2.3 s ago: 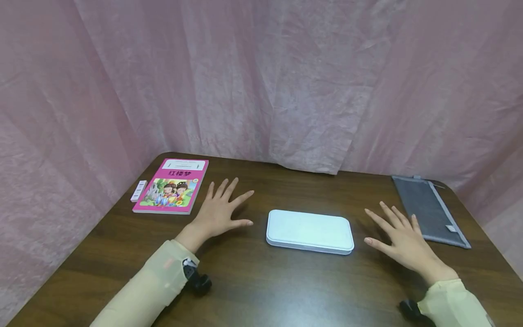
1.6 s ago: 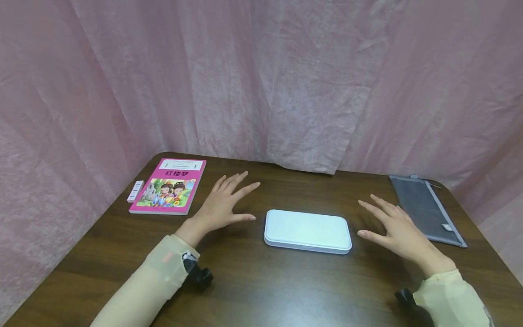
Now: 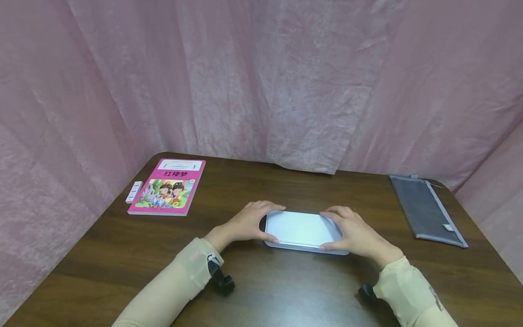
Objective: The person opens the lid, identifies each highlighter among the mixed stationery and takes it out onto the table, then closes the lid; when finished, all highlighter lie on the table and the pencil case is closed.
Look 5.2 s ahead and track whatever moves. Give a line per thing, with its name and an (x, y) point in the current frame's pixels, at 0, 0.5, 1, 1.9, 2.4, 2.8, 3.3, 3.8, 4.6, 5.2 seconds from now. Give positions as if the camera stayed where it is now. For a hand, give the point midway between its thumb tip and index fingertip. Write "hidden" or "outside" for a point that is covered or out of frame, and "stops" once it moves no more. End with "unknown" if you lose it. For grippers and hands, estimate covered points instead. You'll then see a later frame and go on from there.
left hand: (280, 224) (277, 227) (277, 227) (277, 227) (277, 227) (277, 227) (277, 228) (278, 228) (273, 222) (264, 220)
right hand: (317, 230) (315, 231) (315, 231) (315, 231) (314, 231) (315, 231) (315, 231) (316, 229) (319, 222) (325, 212)

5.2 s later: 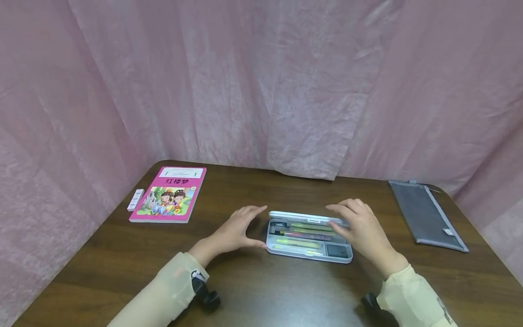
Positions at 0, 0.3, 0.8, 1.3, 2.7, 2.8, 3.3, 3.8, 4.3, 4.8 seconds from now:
pale blue plastic pencil case: (310, 237) (310, 234) (310, 230) stops
left hand: (265, 225) (264, 227) (266, 225) (275, 227) (278, 231) unknown
right hand: (325, 216) (328, 211) (330, 206) (330, 202) (322, 208) stops

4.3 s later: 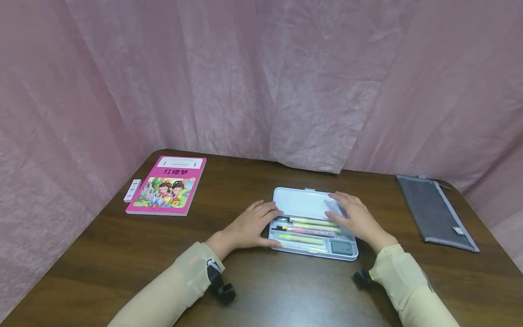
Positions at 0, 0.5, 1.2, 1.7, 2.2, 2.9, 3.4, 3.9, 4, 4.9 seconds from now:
yellow highlighter: (314, 227) (314, 227) (314, 227) (314, 227) (314, 227) (313, 227) (316, 227) (322, 223) (325, 222) (361, 218)
right hand: (324, 204) (331, 200) (345, 216) (342, 228) (337, 231) (334, 230) (338, 229) (346, 223) (348, 221) (385, 221)

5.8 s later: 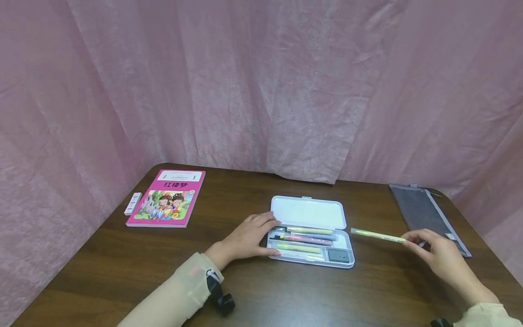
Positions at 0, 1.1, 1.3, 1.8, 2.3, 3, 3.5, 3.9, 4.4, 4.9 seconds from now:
yellow highlighter: (379, 236) (380, 245) stops
right hand: (398, 240) (398, 251) (399, 251) (398, 251) (400, 245) (387, 227) (362, 230) (344, 235) (330, 240) (324, 243)

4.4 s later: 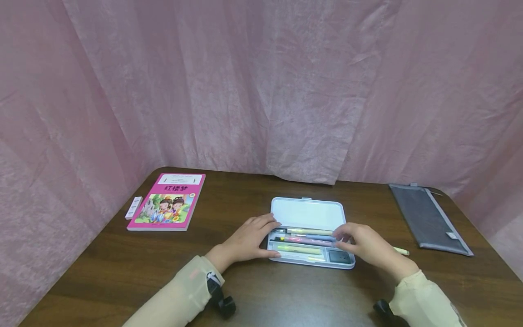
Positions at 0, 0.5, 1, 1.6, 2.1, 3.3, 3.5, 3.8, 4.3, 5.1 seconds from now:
pink highlighter: (307, 242) (307, 242) (307, 241) (309, 240) (319, 233) (362, 225) (368, 228) (370, 230) (375, 236) (375, 239)
right hand: (331, 241) (325, 244) (323, 246) (325, 244) (336, 237) (380, 231) (385, 234) (388, 236) (392, 241) (391, 243)

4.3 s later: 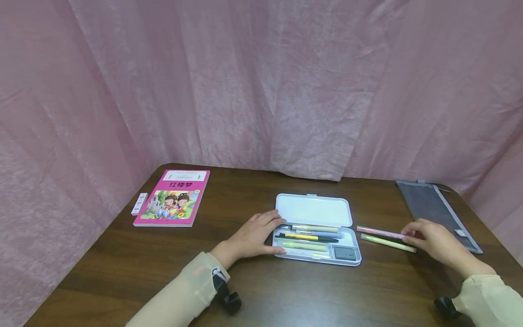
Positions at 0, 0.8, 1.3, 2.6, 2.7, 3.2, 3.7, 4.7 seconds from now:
pink highlighter: (383, 233) (384, 237) (396, 240) stops
right hand: (399, 239) (398, 241) (390, 224) (334, 226) (331, 228) (326, 233) (327, 235) (334, 233)

